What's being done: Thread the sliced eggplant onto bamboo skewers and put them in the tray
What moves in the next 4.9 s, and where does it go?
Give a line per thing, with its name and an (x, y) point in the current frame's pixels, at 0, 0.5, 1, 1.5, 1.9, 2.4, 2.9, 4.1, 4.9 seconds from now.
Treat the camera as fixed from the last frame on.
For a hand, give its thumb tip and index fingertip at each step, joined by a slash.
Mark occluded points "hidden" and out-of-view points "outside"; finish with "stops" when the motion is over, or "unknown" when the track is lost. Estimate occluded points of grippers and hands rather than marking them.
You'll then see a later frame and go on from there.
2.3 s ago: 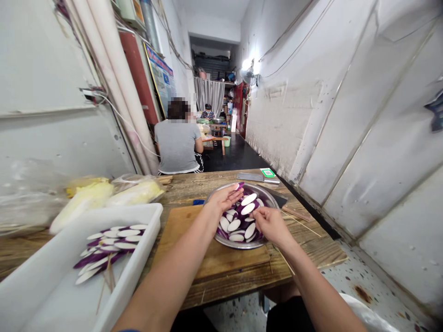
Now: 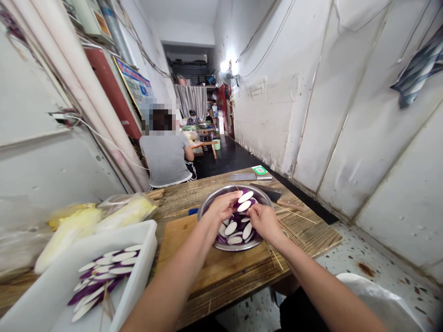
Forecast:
bamboo skewer with eggplant slices: (245, 205) (264, 192) (262, 193) (261, 193) (261, 193) (260, 195) (258, 195) (243, 204) (243, 205)
small eggplant slice: (237, 195) (263, 180) (261, 181) (259, 182) (259, 182) (258, 182) (256, 182) (235, 194) (235, 195)
left hand: (242, 193)/(241, 192) (243, 208)/(245, 203) (246, 212)/(242, 214) (235, 189)/(236, 192) (233, 195)/(235, 193) (241, 206)/(242, 203) (240, 199)/(241, 199) (229, 181)/(229, 182) (228, 184)/(228, 184)
right hand: (251, 210)/(248, 217) (265, 199)/(261, 203) (264, 199)/(259, 204) (262, 199)/(259, 204) (262, 199)/(258, 204) (261, 200)/(258, 205) (260, 200)/(256, 205) (249, 209)/(247, 218) (250, 210)/(247, 219)

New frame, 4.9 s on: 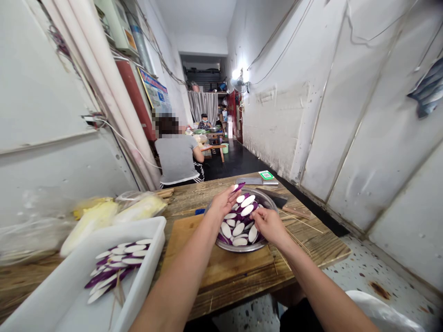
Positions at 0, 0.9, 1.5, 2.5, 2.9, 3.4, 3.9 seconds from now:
bamboo skewer with eggplant slices: (248, 208) (248, 208) (248, 208) (251, 203) (258, 200) (259, 200) (166, 203)
small eggplant slice: (241, 198) (242, 199) (242, 197) (247, 191) (254, 187) (255, 187) (170, 187)
long eggplant slice: (238, 187) (240, 190) (240, 190) (245, 185) (250, 180) (252, 180) (168, 179)
left hand: (234, 187)/(234, 187) (238, 189)/(237, 188) (239, 190)/(238, 190) (240, 182)/(244, 184) (258, 196)/(260, 194) (260, 197)/(260, 197) (170, 198)/(172, 195)

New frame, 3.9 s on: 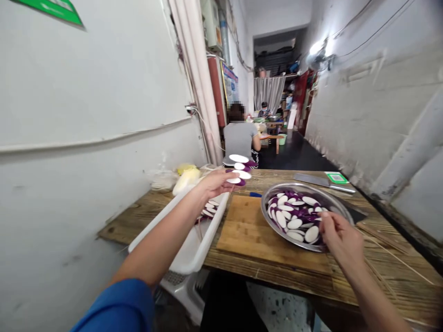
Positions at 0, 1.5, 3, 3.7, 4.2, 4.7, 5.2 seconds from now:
bamboo skewer with eggplant slices: (237, 178) (202, 193) hidden (205, 210) stops
small eggplant slice: (240, 166) (204, 188) hidden hidden hidden hidden hidden
long eggplant slice: (240, 159) (205, 183) hidden hidden hidden hidden hidden
bamboo skewer: hidden hidden hidden hidden (393, 256) (385, 224) (329, 215)
left hand: (240, 175)/(240, 173) (203, 196)/(202, 195) (233, 199)/(224, 203) (313, 220)/(313, 221) (312, 205)/(310, 205) (323, 217)/(322, 222) (312, 186)/(309, 180)
right hand: (322, 215)/(317, 217) (316, 219)/(314, 216) (377, 261)/(372, 264) (363, 250)/(364, 257) (389, 251)/(380, 252) (389, 242)/(372, 238) (329, 209)/(321, 202)

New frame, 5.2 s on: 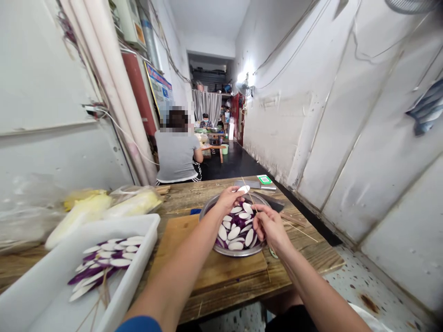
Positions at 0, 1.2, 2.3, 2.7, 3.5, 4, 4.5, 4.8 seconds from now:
bamboo skewer: (258, 216) (253, 212) (253, 222) (253, 221) (254, 224) stops
left hand: (246, 191)/(243, 187) (235, 184)/(235, 186) (236, 185)/(235, 187) (236, 186)/(235, 187) (238, 188)/(237, 189) (239, 190)/(239, 190) stops
right hand: (257, 211)/(252, 206) (248, 209)/(243, 209) stops

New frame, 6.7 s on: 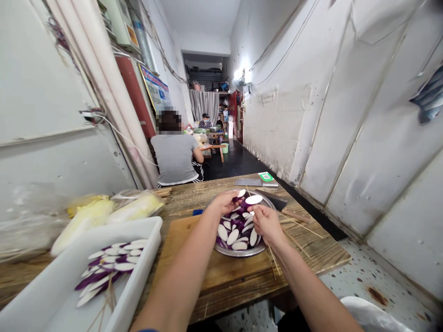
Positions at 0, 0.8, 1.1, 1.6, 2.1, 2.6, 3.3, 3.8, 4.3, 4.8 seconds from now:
left hand: (241, 193)/(242, 192) (241, 193)/(237, 191) (242, 191)/(241, 191) (236, 186)/(237, 186) (235, 186)/(235, 186) (236, 187)/(234, 189) (241, 191)/(237, 192) (248, 197)/(242, 199) (251, 192)/(251, 195) (247, 192)/(248, 194)
right hand: (253, 205)/(250, 210) (251, 208)/(247, 213) (250, 209)/(247, 213) (249, 210)/(245, 215) (248, 211)/(244, 217) (247, 212)/(244, 217) (249, 211)/(244, 216) (251, 209)/(245, 214) stops

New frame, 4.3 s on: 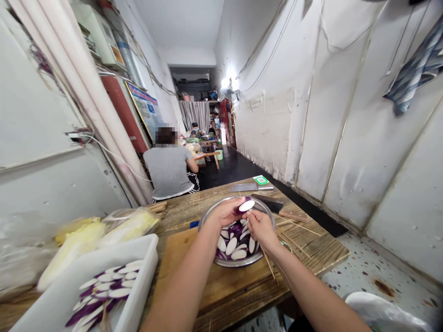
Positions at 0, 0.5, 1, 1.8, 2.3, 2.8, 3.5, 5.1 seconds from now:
oval eggplant slice: (246, 206) (244, 202) (245, 203) hidden hidden (242, 207) (239, 211) (241, 211)
oval eggplant slice: (243, 199) (237, 198) (238, 198) hidden hidden (234, 203) (231, 210) (233, 208)
left hand: (245, 199)/(246, 202) (241, 198)/(243, 200) (245, 203)/(246, 203) (239, 194)/(242, 198) (243, 211)/(238, 210) (230, 198)/(231, 196) (226, 195)/(228, 194) (232, 197)/(233, 196)

